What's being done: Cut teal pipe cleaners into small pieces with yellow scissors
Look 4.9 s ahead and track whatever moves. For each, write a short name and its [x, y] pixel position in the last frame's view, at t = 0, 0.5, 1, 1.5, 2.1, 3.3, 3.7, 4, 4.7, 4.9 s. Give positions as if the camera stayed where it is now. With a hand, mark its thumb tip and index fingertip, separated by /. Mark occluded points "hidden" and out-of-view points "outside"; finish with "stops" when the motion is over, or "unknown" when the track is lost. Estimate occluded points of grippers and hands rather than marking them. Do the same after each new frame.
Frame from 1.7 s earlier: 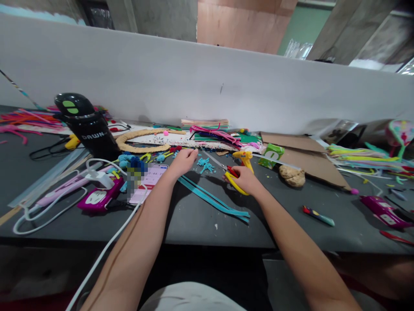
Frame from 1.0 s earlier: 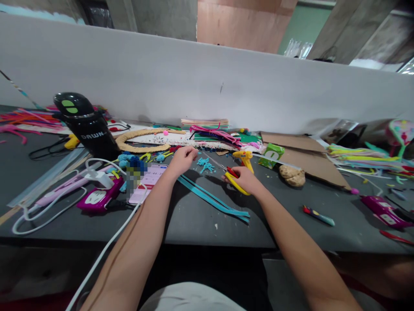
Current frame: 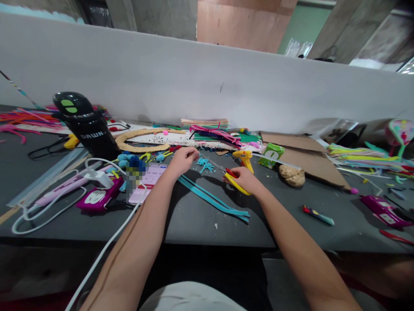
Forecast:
left hand: [198, 154]/[197, 160] [198, 154]/[197, 160] [198, 155]/[197, 159] [197, 156]/[197, 159] [196, 156]/[197, 159] [185, 157]/[184, 164] [186, 156]/[184, 163] [192, 152]/[189, 159] [199, 149]/[195, 158] [200, 149]/[195, 158]

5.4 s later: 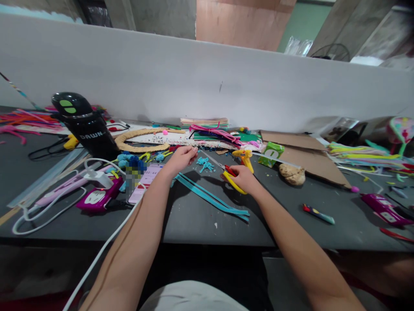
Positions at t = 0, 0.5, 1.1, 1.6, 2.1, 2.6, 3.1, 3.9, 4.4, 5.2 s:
smartphone with lit screen: [144, 183] [144, 183] [144, 183] [144, 183] [144, 183] [144, 183] [144, 183] [152, 179] [153, 169] [192, 152]
left hand: [200, 148]/[195, 158] [199, 148]/[195, 158] [186, 145]/[185, 152] [167, 148]/[168, 151] [168, 148]/[169, 150] [184, 149]/[182, 155] [174, 163]/[168, 160] [159, 189]/[141, 178] [164, 178]/[153, 164] [185, 142]/[194, 144]

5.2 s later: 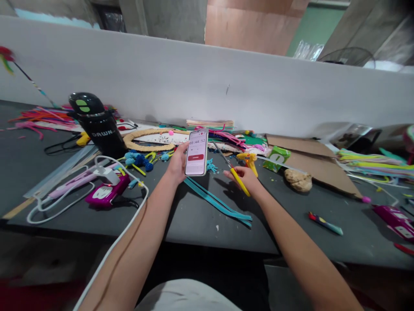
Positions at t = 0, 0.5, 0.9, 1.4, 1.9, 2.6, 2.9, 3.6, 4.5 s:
smartphone with lit screen: [197, 153] [174, 146] [174, 146] [153, 169] [160, 176] [158, 181] stops
small teal pipe cleaner piece: hidden hidden hidden hidden hidden hidden hidden [203, 158] [200, 149]
left hand: [190, 143]/[198, 145] [168, 142]/[173, 139] [166, 140]/[172, 141] [159, 157]/[154, 161] [168, 166]/[163, 166] [165, 162]/[160, 166] [205, 169]/[202, 168] [204, 158]/[203, 160] [202, 149]/[199, 158]

